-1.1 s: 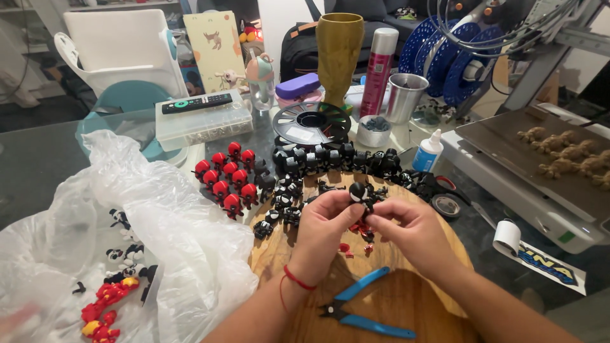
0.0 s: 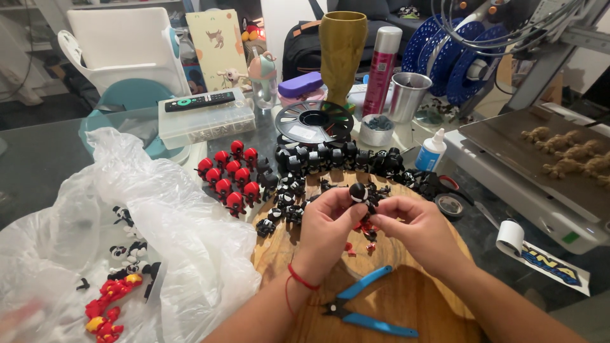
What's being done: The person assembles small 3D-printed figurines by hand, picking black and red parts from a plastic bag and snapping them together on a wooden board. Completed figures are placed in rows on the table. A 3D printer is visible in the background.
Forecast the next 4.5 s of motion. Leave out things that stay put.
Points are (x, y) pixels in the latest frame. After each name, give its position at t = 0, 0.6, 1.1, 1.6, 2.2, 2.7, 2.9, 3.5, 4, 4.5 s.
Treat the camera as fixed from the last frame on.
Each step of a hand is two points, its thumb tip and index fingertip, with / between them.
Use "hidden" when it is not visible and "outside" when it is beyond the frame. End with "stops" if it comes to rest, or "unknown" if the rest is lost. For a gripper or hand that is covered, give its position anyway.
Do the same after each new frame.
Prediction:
white plastic bag: (132, 248) (132, 248) (132, 248) (132, 248) (132, 248) (132, 248) (132, 248) outside outside (77, 330)
left hand: (371, 205)/(365, 196) (377, 210)/(369, 199) (370, 210)/(366, 198) (367, 210)/(363, 198) (355, 197)/(349, 176) (314, 187)/(305, 180) (317, 176)/(308, 164) (39, 342)/(38, 338) outside (16, 304)/(28, 289)
right hand: (373, 219)/(371, 214) (365, 221)/(366, 203) (380, 208)/(375, 205) (381, 208)/(374, 204) (369, 218)/(369, 209) (372, 215)/(370, 205) (372, 216)/(370, 207) (368, 211)/(365, 206) (377, 196)/(371, 194) (378, 201)/(373, 196)

